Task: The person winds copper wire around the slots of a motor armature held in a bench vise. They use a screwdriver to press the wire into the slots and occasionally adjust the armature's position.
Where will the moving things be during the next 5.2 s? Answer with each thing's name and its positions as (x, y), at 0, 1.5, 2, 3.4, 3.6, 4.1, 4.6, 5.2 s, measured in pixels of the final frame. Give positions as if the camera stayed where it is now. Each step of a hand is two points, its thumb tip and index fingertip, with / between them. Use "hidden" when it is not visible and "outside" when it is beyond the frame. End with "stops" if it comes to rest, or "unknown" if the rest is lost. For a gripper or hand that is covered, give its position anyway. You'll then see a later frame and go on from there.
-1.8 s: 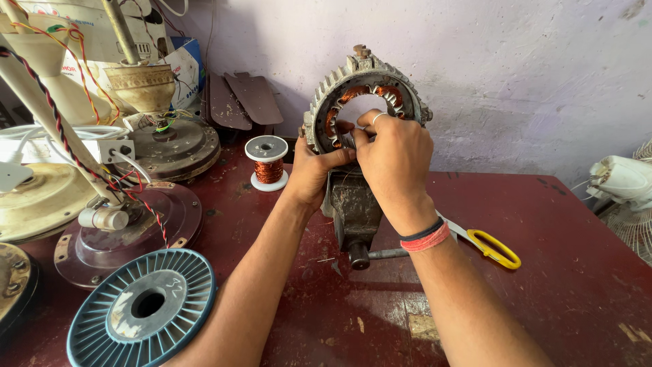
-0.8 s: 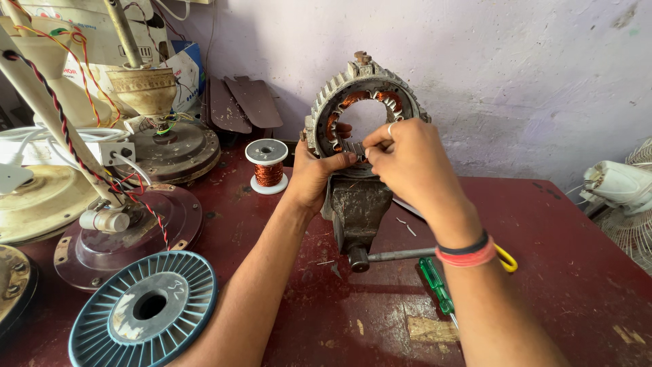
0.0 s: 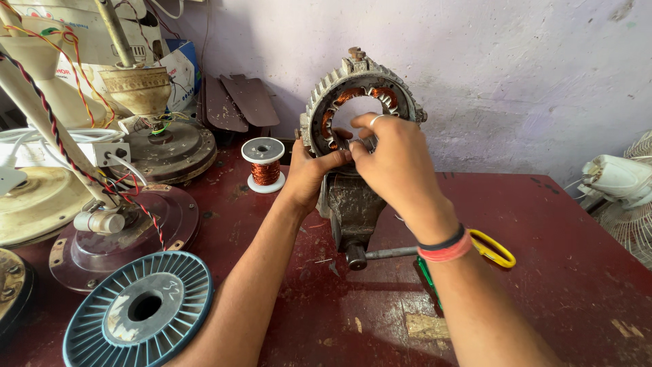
right hand: (353, 145)/(353, 121) (346, 168)/(340, 161) (358, 147)/(357, 141) (367, 140)/(365, 135) (364, 139)/(365, 134) (356, 154)/(354, 149) (337, 212)/(326, 200) (356, 183)/(350, 178)

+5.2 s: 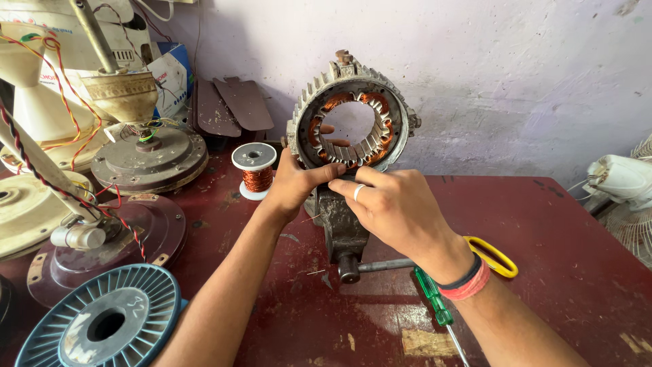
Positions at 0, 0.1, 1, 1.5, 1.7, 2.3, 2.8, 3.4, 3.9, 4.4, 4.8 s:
left hand: (341, 170)/(332, 130) (340, 169)/(332, 130) (339, 167)/(330, 132) (340, 168)/(329, 139) (339, 168)/(330, 140) (340, 169)/(330, 139) (341, 171)/(332, 143) (341, 171)/(337, 147) (341, 169)/(337, 146) (344, 171)/(333, 141) (343, 172)/(330, 137)
right hand: (343, 193)/(336, 188) (343, 191)/(336, 186) (350, 191)/(348, 190) (355, 212)/(351, 213) (356, 207)/(350, 205) (356, 200)/(353, 196) (337, 232)/(336, 235) (410, 137)/(460, 105) (354, 160)/(366, 121) (355, 167)/(365, 125) (353, 168)/(365, 129)

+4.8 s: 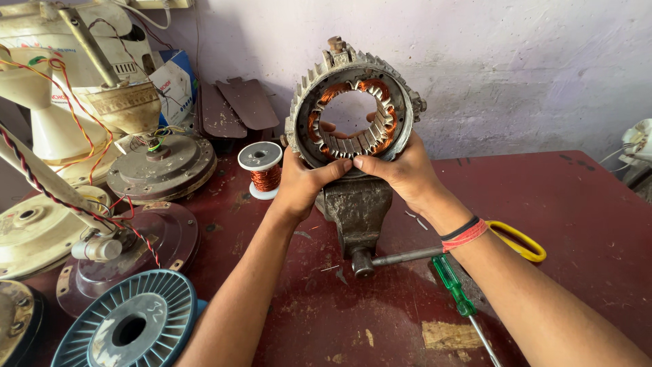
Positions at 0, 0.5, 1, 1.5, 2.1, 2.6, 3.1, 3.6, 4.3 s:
thin copper wire strand: hidden hidden hidden hidden hidden hidden (318, 276) (315, 278) (336, 273)
left hand: (348, 166)/(333, 130) (347, 165)/(336, 137) stops
right hand: (358, 161)/(370, 118) (356, 162)/(359, 126) (422, 250)/(448, 229) (451, 231)/(441, 199) (361, 182)/(353, 174) (364, 180)/(368, 176) (344, 277)/(352, 275) (320, 324)/(325, 323) (333, 336)/(333, 315)

